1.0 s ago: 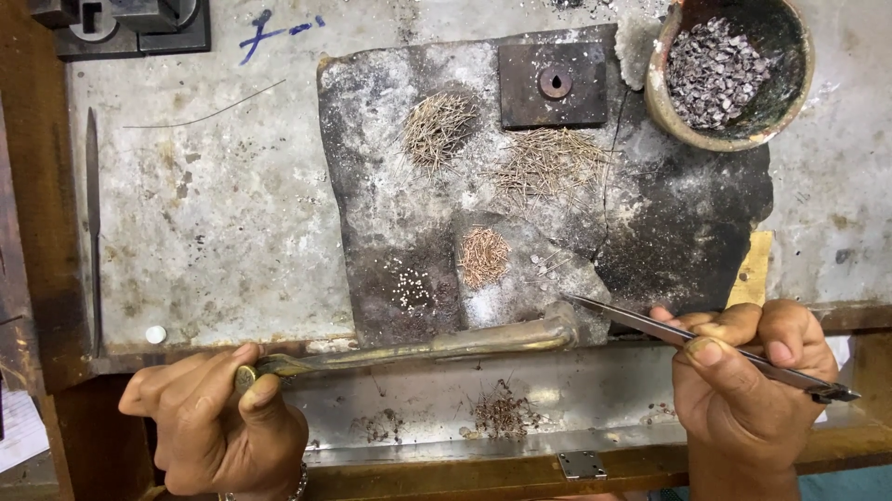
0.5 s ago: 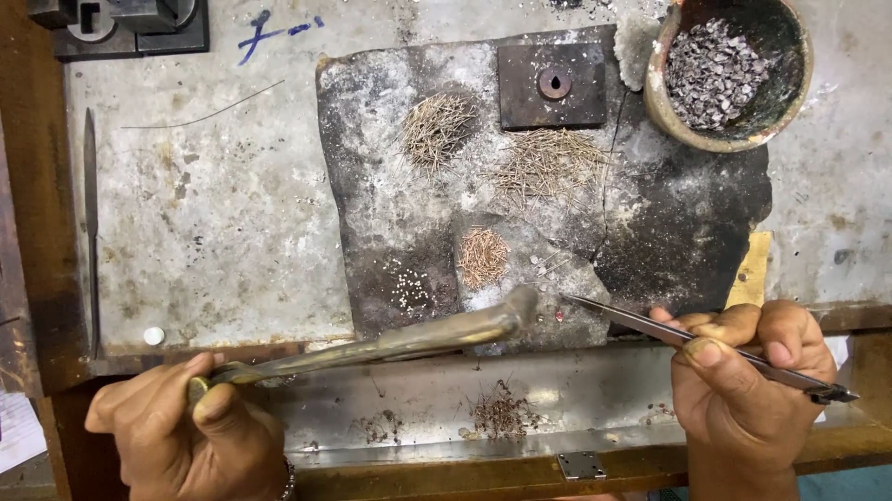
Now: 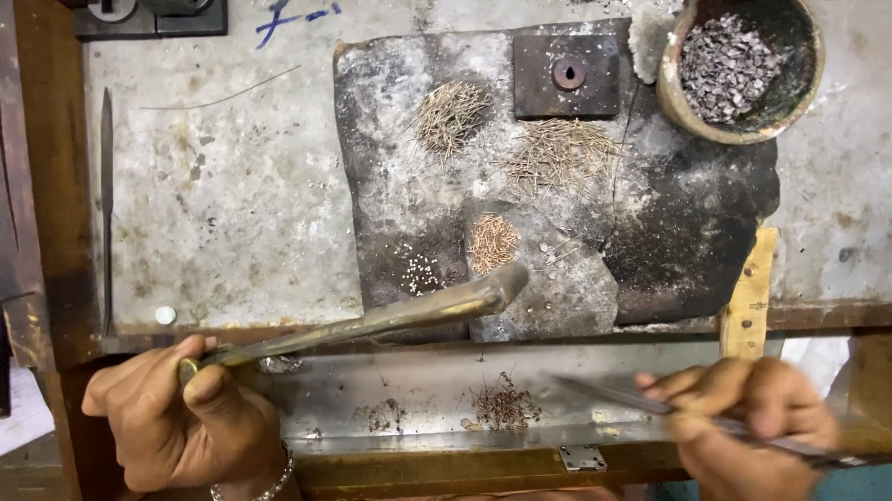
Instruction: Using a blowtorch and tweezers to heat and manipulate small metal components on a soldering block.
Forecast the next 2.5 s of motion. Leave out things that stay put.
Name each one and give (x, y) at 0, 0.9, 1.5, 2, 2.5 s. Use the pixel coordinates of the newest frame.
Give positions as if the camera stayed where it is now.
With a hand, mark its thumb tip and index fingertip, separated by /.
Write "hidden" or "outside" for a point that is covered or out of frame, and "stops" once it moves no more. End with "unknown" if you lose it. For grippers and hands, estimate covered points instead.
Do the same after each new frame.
brass blowtorch: (362, 328) (366, 326) (364, 329) (362, 329) (381, 334)
metal tweezers: (697, 419) (735, 347) (748, 289) (768, 326) (735, 330)
left hand: (204, 369)/(198, 350) (202, 375)/(198, 356) (194, 382)/(188, 358) (196, 383)/(190, 356) (227, 368)/(221, 351)
right hand: (678, 421)/(744, 430) (732, 340)/(774, 350) (724, 269)/(792, 293) (753, 326)/(824, 328) (713, 340)/(793, 343)

